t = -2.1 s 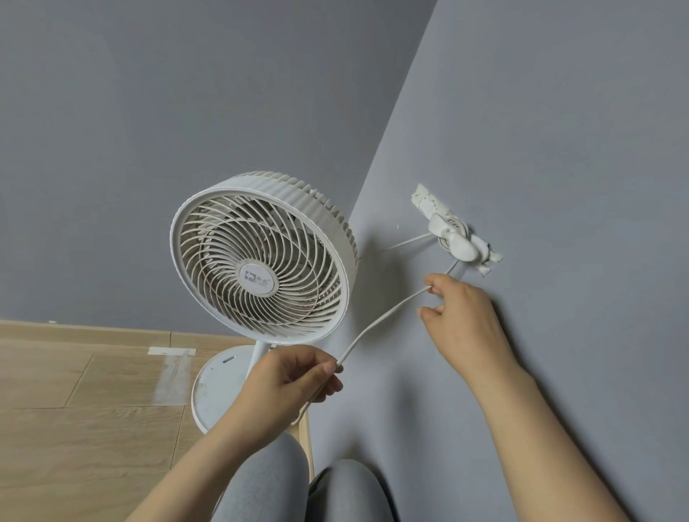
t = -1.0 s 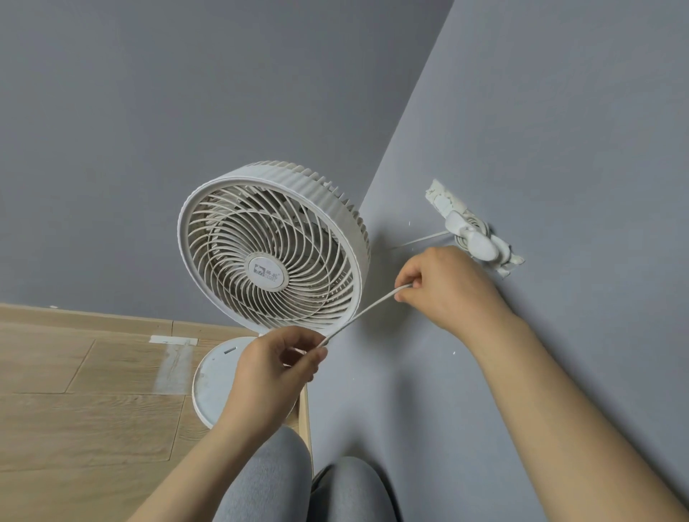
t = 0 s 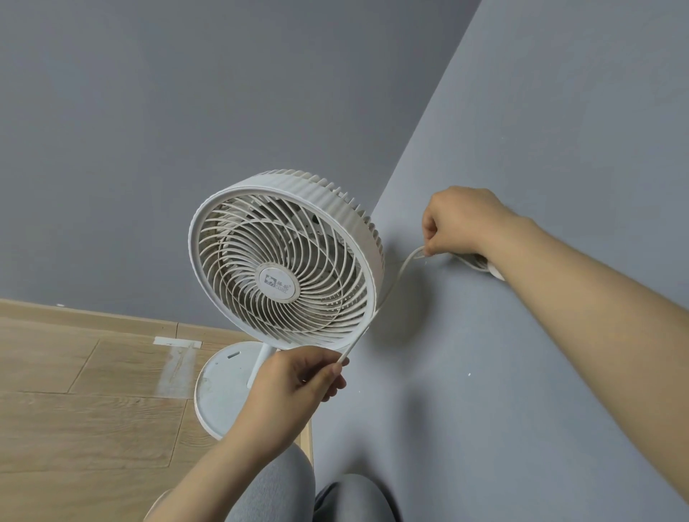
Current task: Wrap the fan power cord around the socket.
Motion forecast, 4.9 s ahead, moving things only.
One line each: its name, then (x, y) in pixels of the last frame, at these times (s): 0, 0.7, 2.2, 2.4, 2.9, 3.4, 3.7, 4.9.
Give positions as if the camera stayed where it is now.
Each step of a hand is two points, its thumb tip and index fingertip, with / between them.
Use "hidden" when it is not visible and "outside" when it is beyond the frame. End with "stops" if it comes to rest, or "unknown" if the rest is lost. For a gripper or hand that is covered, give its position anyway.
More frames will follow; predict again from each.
white fan power cord with plug: (398, 276) (419, 248) (480, 341) (475, 341) (441, 322) (419, 323) (419, 321) (399, 283)
left hand: (334, 364)/(349, 365) (344, 355)/(361, 350) (373, 388)/(392, 389) (370, 392)/(388, 393) (359, 387)/(374, 393) (358, 396)/(353, 386) (351, 384)/(356, 379) (347, 373)/(351, 380)
right hand: (427, 247)/(430, 244) (466, 221)/(461, 219) (523, 316)/(507, 303) (501, 327)/(499, 300) (465, 313)/(470, 281) (458, 304)/(462, 287) (458, 305)/(451, 286) (435, 261)/(426, 266)

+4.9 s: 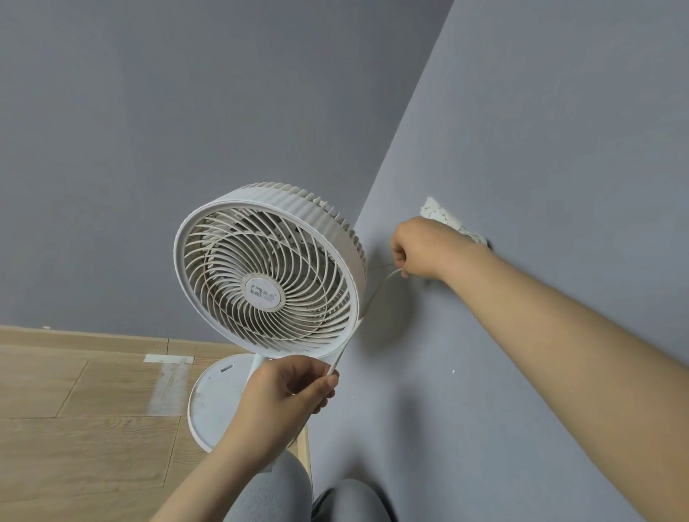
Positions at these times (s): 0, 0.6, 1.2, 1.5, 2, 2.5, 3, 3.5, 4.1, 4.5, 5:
white fan power cord with plug: (379, 286) (393, 261) (397, 239) (413, 244) (456, 291) (473, 327) (454, 332) (423, 309) (400, 310) (378, 308) (378, 285)
left hand: (332, 375)/(336, 382) (334, 368)/(341, 372) (330, 362)/(343, 349) (334, 363)/(347, 350) (346, 374)/(357, 365) (351, 384)/(363, 378) (353, 380)/(366, 386) (345, 382)/(349, 396) (341, 382)/(341, 384) (326, 368)/(329, 366) (343, 374)/(343, 354)
right hand: (414, 264)/(405, 269) (431, 243)/(427, 240) (447, 209)/(444, 212) (469, 212)/(460, 216) (509, 244)/(489, 244) (514, 301)/(488, 288) (481, 313)/(484, 286) (433, 314)/(449, 280) (419, 304)/(401, 287) (408, 296)/(394, 304) (405, 272)/(395, 275)

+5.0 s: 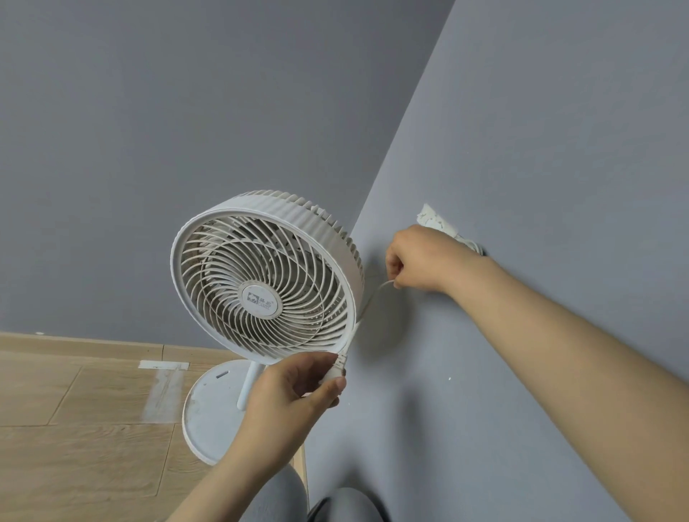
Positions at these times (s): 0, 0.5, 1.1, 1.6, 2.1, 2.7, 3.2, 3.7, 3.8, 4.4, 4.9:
white fan power cord with plug: (375, 293) (404, 250) (452, 251) (452, 248) (473, 267) (476, 273) (465, 274) (451, 268) (448, 267) (446, 273) (448, 275)
left hand: (340, 382)/(340, 362) (387, 323)/(389, 311) (409, 292)/(419, 278) (409, 283)/(413, 269) (430, 316)/(435, 307) (454, 334)/(462, 325) (428, 326)/(431, 318) (406, 274)/(406, 271) (405, 275)/(406, 272) (402, 280)/(404, 281) (415, 257)/(414, 256)
right hand: (401, 279)/(392, 283) (419, 256)/(415, 251) (448, 226)/(440, 231) (467, 213)/(458, 217) (506, 243)/(478, 252) (501, 277)/(500, 273) (504, 271)/(495, 275) (496, 254)/(488, 245) (483, 250)/(475, 239) (461, 239)/(462, 230) (454, 237)/(454, 240)

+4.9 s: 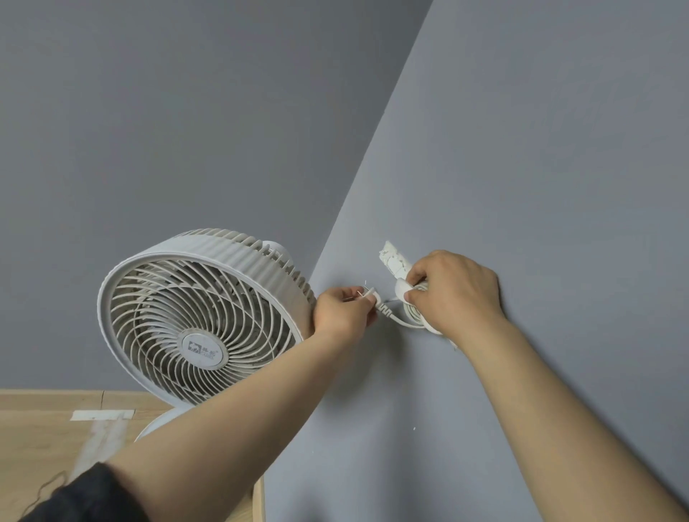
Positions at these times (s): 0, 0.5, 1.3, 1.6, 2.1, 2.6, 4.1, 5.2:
white fan power cord with plug: (405, 314) (404, 308) (396, 302) (399, 299) (410, 296) (407, 295) (413, 297) (445, 303)
left hand: (372, 296)/(371, 295) (386, 286)/(380, 280) (389, 279)/(386, 273) (407, 269)/(399, 264) (412, 265)/(405, 258) (414, 269)/(413, 261) (397, 262)/(412, 260) (292, 317)/(305, 298)
right hand: (408, 277)/(410, 279) (402, 276)/(402, 276) (409, 292)/(400, 280) (410, 293)/(400, 272) (410, 296)/(410, 276) (415, 300)/(408, 282) (417, 310)/(413, 285) (378, 329)/(383, 301)

